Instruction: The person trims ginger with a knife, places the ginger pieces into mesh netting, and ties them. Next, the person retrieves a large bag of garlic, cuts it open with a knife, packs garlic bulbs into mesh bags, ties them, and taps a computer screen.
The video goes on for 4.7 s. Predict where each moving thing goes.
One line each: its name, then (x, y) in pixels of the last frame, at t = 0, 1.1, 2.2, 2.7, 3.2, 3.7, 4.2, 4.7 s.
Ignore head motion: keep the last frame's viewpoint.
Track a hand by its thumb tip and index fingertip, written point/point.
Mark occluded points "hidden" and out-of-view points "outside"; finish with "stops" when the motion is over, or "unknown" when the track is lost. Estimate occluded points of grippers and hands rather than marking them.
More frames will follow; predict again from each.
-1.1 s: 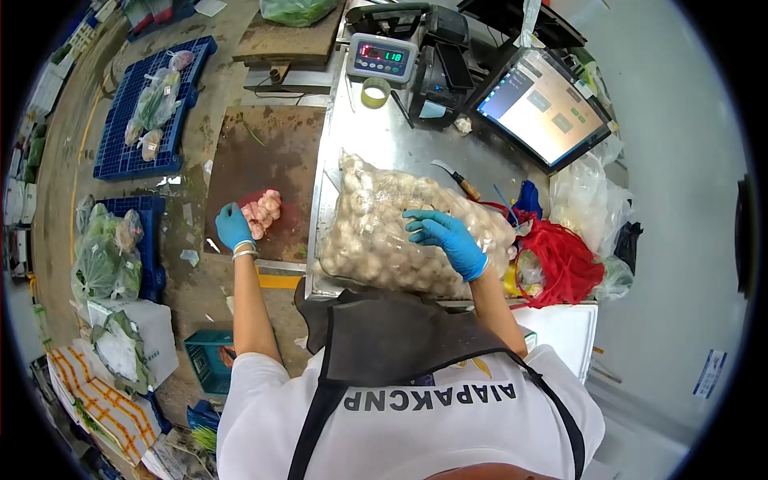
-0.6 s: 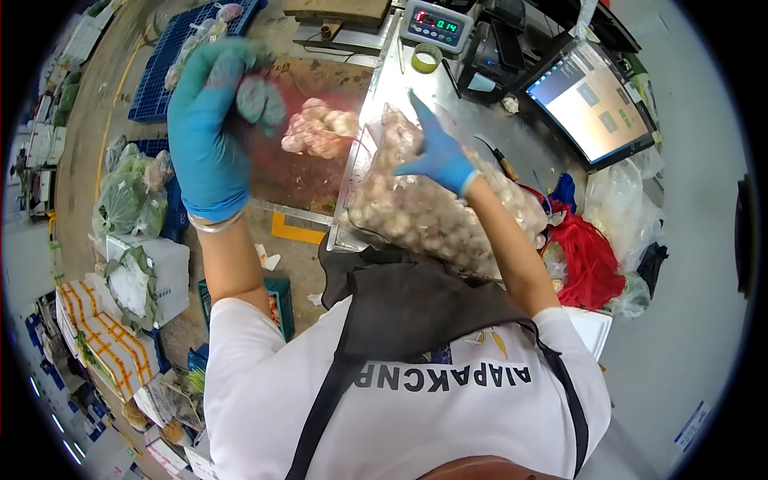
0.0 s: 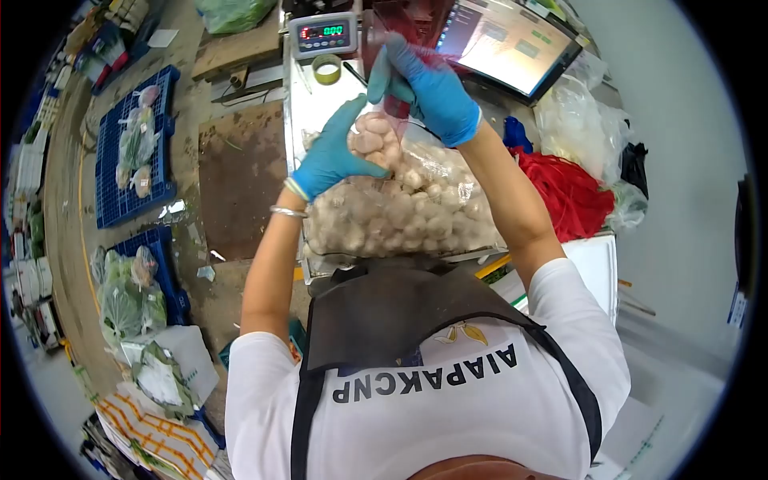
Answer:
small red mesh bag of garlic: (376, 142) (403, 180) (339, 152) (352, 152) (350, 268) (267, 378) (262, 393) hidden
left hand: (385, 166)/(368, 98) (378, 109)/(386, 102) (344, 154)/(344, 157) (340, 148)/(347, 138) (345, 258)/(333, 243) (258, 381)/(271, 381) (260, 392)/(262, 389) (283, 286)/(289, 279)
right hand: (396, 39)/(369, 80) (447, 82)/(425, 93) (344, 139)/(349, 142) (370, 156)/(368, 155) (281, 146)/(273, 143) (229, 327)/(224, 326) (268, 354)/(270, 348) (379, 299)/(376, 291)

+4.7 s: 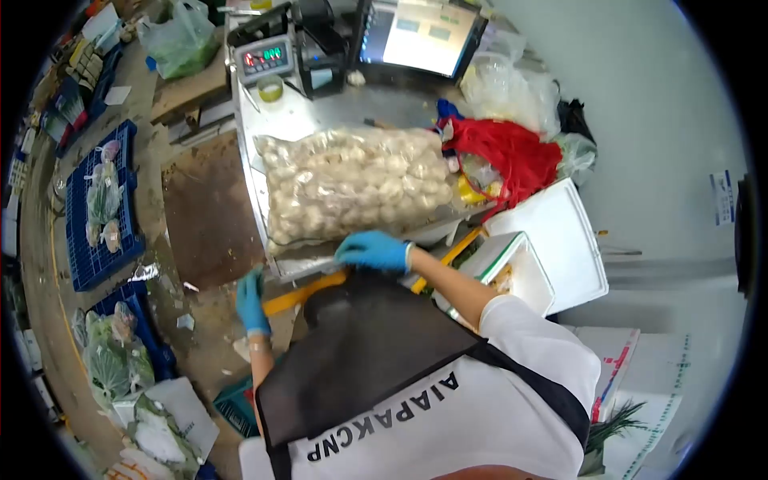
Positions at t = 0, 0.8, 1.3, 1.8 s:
left hand: (252, 279)/(258, 273) (367, 177)/(357, 165) (358, 174)/(351, 168) (350, 173)/(348, 168)
right hand: (344, 259)/(342, 256) (486, 157)/(478, 161) (438, 78)/(435, 73) (374, 43)/(384, 41)

